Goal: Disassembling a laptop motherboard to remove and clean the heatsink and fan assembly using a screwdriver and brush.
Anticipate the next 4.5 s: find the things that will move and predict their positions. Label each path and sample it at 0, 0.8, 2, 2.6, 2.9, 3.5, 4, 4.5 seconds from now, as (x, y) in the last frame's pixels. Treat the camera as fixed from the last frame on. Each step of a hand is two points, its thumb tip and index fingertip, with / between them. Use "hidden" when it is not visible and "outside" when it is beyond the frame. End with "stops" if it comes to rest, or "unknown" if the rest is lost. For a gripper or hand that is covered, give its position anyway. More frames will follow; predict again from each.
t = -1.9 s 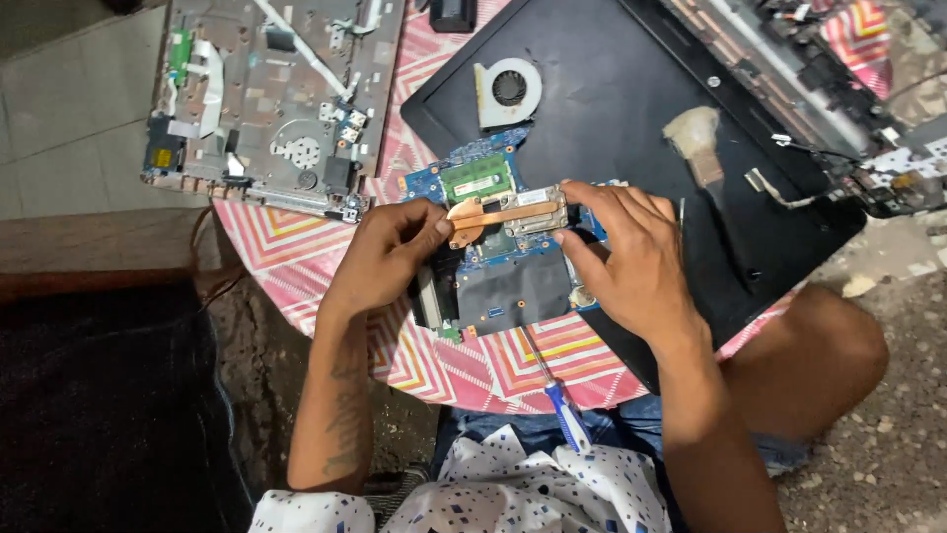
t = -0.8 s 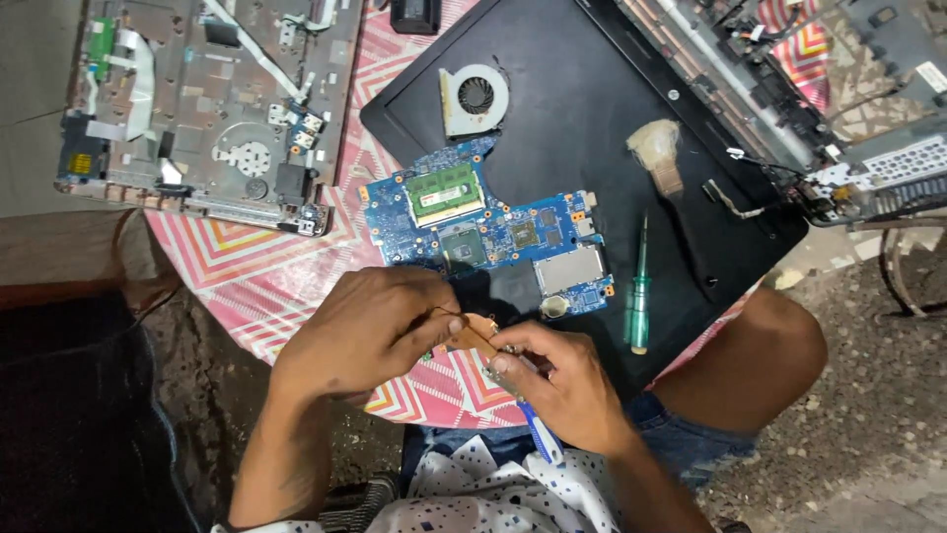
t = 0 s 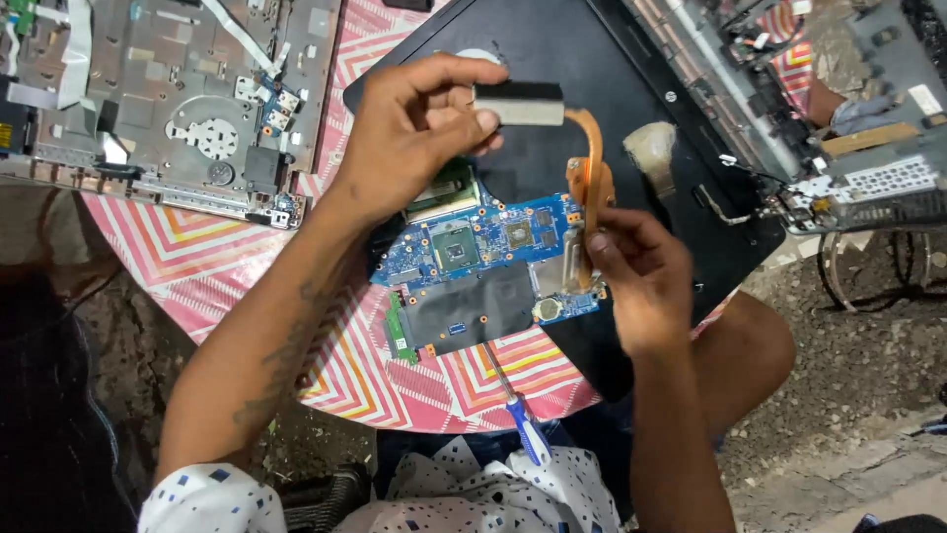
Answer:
copper heatsink with heat pipe: (593, 178) (500, 159) (583, 191) (572, 213) (577, 177) (567, 179) (571, 210) (572, 213)
left hand: (495, 121)/(507, 79) (414, 104)/(418, 71) (504, 220)/(510, 188) (495, 224)/(491, 215) (494, 184)/(504, 166) (489, 195)/(496, 175) (501, 230)/(509, 205) (499, 236)/(494, 216)
right hand: (594, 241)/(597, 216) (511, 151)/(509, 127) (629, 158)/(651, 134) (625, 171)/(633, 144) (641, 126)/(652, 106) (628, 117)/(629, 104) (611, 149)/(616, 129) (599, 161)/(615, 137)

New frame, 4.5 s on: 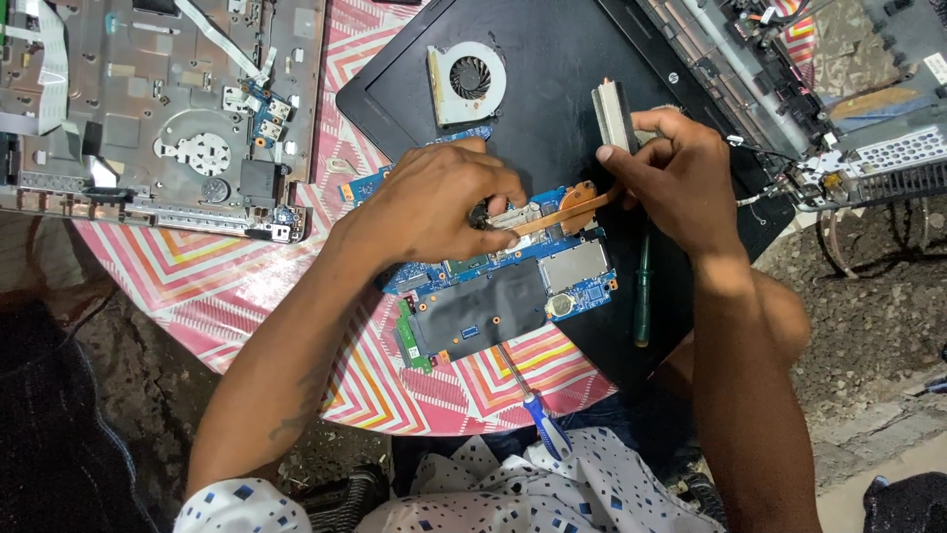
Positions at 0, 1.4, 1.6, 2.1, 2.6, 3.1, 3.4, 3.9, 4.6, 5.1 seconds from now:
copper heatsink with heat pipe: (580, 209) (584, 204) (595, 198) (524, 97) (570, 224) (531, 231) stops
left hand: (508, 237)/(501, 217) (507, 256)/(502, 202) (498, 242)/(498, 218) (433, 222)/(495, 191) (474, 260)/(500, 212) (468, 276)/(457, 246) (465, 273)/(453, 242) (443, 268)/(451, 247) (456, 268)/(452, 248) (456, 268)/(452, 248)
right hand: (605, 152)/(619, 126) (615, 137)/(621, 129) (678, 111)/(683, 120) (719, 50)/(728, 29) (654, 125)/(646, 89) (576, 159)/(587, 110) (570, 159)/(578, 120) (570, 156)/(577, 128) (571, 158)/(577, 130) (570, 162)/(581, 142)

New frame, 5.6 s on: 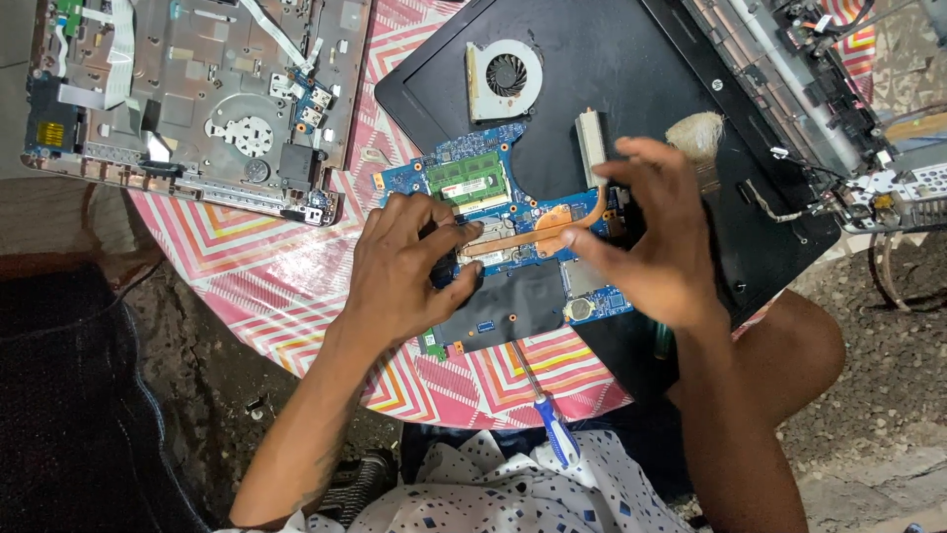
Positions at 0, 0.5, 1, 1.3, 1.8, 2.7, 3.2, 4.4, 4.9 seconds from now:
silver laptop cooling fan: (503, 78) (503, 78) (503, 78) (503, 78) (503, 78) (503, 78) (503, 78) (533, 123) (556, 140)
right hand: (569, 232)/(597, 178) (551, 248)/(575, 186) (637, 276)/(639, 258) (533, 461)/(553, 422) (658, 358)/(674, 373) (519, 85)/(544, 17) (542, 34)/(532, 27) (534, 127)/(549, 95) (578, 141)/(560, 99)

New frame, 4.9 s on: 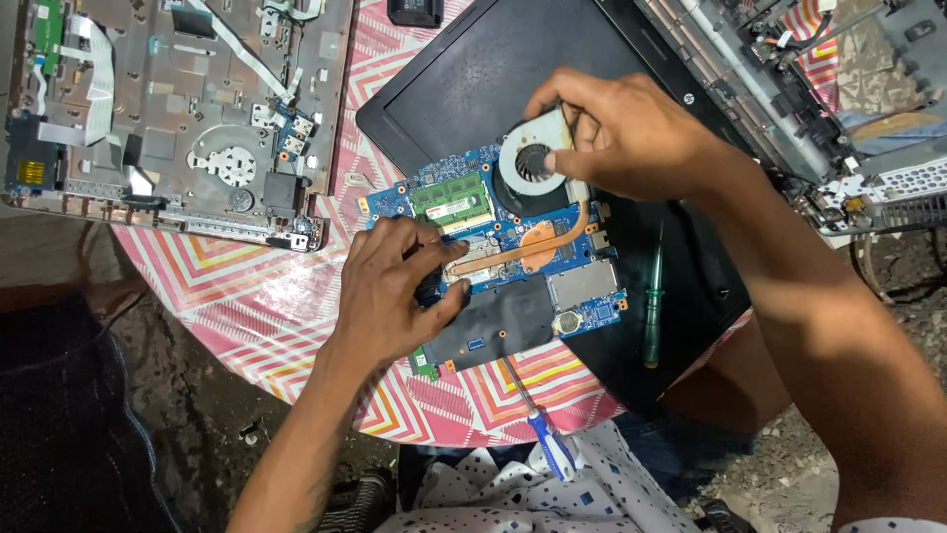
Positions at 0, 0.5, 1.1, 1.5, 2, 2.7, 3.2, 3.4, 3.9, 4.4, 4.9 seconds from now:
silver laptop cooling fan: (537, 160) (533, 179) (536, 180) (536, 180) (537, 182) (535, 182) (535, 181) (536, 182) (534, 182) (534, 182) (536, 173)
right hand: (558, 160)/(539, 120) (541, 178)/(535, 146) (537, 168)/(532, 142) (539, 166)/(533, 147) (540, 169)/(532, 145) (540, 168)/(530, 143) (538, 166)/(529, 144) (536, 170)/(532, 146) (536, 169)/(529, 142) (536, 169)/(529, 144) (544, 158)/(536, 132)

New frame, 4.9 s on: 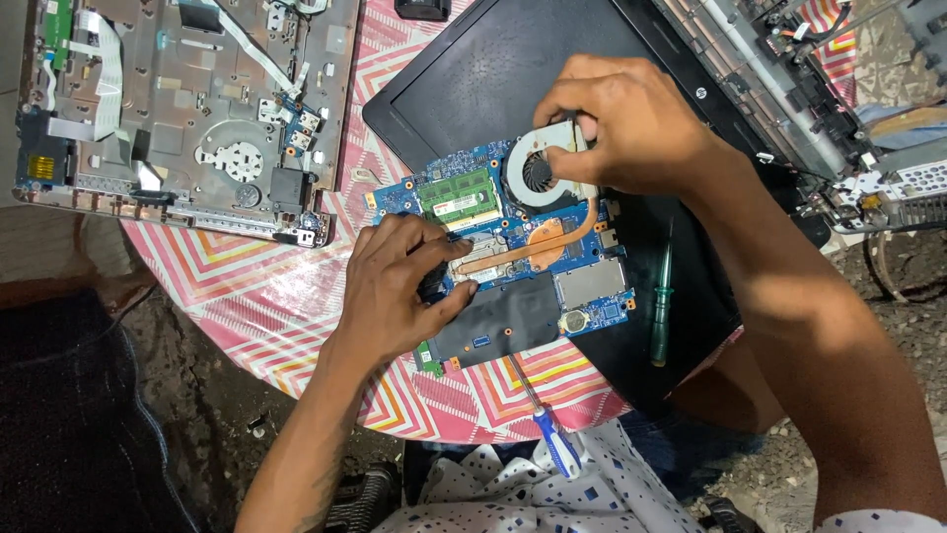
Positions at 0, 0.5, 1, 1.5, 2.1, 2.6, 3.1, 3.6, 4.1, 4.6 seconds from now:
copper heatsink with heat pipe: (546, 244) (546, 244) (545, 244) (553, 247) (556, 250) (559, 255) (566, 258) (572, 256) (590, 259) (591, 256)
silver laptop cooling fan: (543, 169) (547, 61) (542, 50) stops
blue and white screwdriver: (542, 415) (542, 415) (542, 415) (542, 415) (555, 414) (548, 420) (548, 420) (555, 430) (572, 434) (617, 472)
left hand: (476, 282)/(465, 251) (474, 283)/(463, 249) (473, 281)/(463, 249) (482, 283)/(472, 252) (484, 288)/(473, 256) (486, 294)/(479, 261) (508, 315)/(497, 285) (528, 389)/(502, 287) (536, 404)/(506, 288) (535, 407)/(506, 287)
right hand: (552, 154)/(544, 128) (560, 49)/(569, 32) (638, 89)/(634, 75) (627, 411)/(627, 399) (558, 448)/(574, 436) (555, 455)/(567, 438) (553, 458)/(571, 445) (560, 468)/(578, 459) (595, 488)/(603, 475) (676, 526)/(670, 504)

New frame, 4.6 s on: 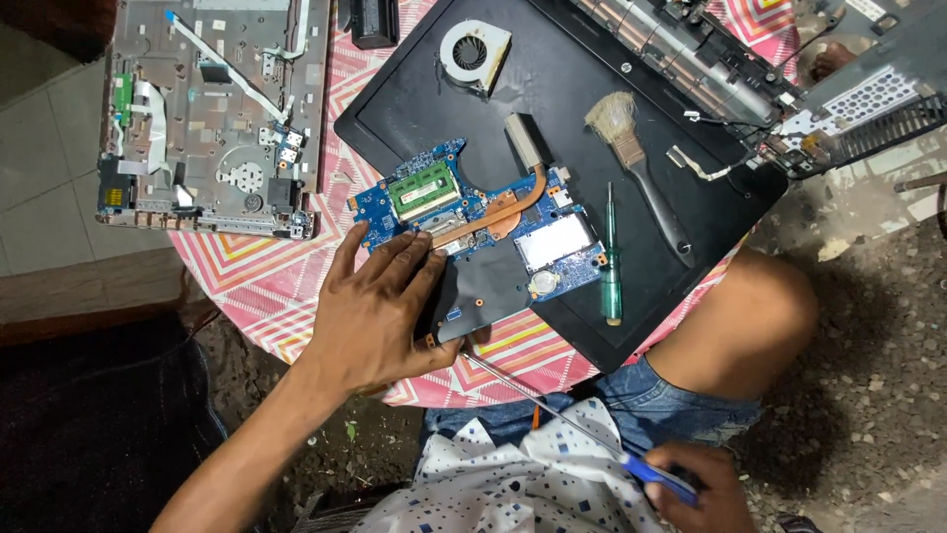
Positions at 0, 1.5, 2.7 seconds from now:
blue and white screwdriver: (592, 438) (630, 377) (714, 413)
left hand: (465, 351)/(439, 250) (449, 338)/(431, 248) (461, 335)/(437, 251)
right hand: (649, 487)/(650, 470) (713, 396)/(700, 380) (873, 439)/(842, 406)

